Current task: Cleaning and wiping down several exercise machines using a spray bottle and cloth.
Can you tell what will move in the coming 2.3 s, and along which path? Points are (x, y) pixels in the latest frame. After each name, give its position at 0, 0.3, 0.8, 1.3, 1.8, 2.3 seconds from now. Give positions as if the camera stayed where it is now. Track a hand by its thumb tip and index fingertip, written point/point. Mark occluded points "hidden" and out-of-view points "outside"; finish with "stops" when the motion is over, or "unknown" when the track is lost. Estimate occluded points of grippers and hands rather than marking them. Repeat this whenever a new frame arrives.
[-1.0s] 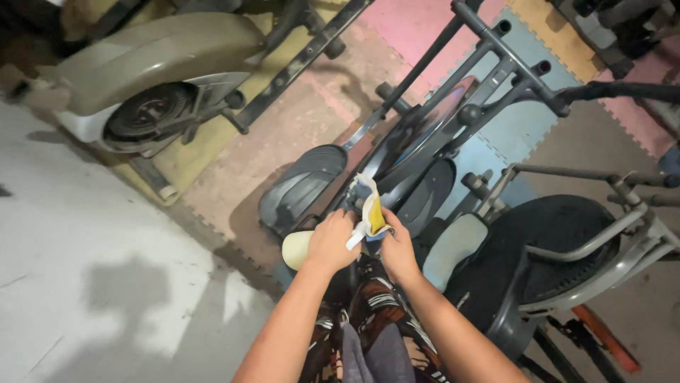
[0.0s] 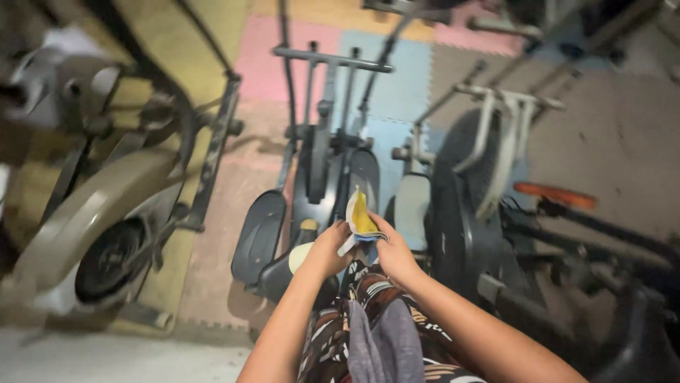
pale yellow spray bottle with white nozzle: (321, 253) (371, 249) (401, 172) (333, 141) (305, 217) (298, 271)
yellow, white and blue cloth: (361, 218) (400, 213) (461, 105) (413, 42) (351, 154) (344, 226)
left hand: (355, 252)/(355, 231) (389, 245)/(398, 227) (413, 165)/(417, 131) (349, 140)/(346, 89) (328, 206)/(325, 182) (325, 257)/(320, 248)
right hand: (379, 244)/(367, 214) (410, 235)/(405, 212) (463, 133)/(470, 105) (415, 76)/(422, 32) (362, 175)/(357, 162) (354, 246)/(345, 228)

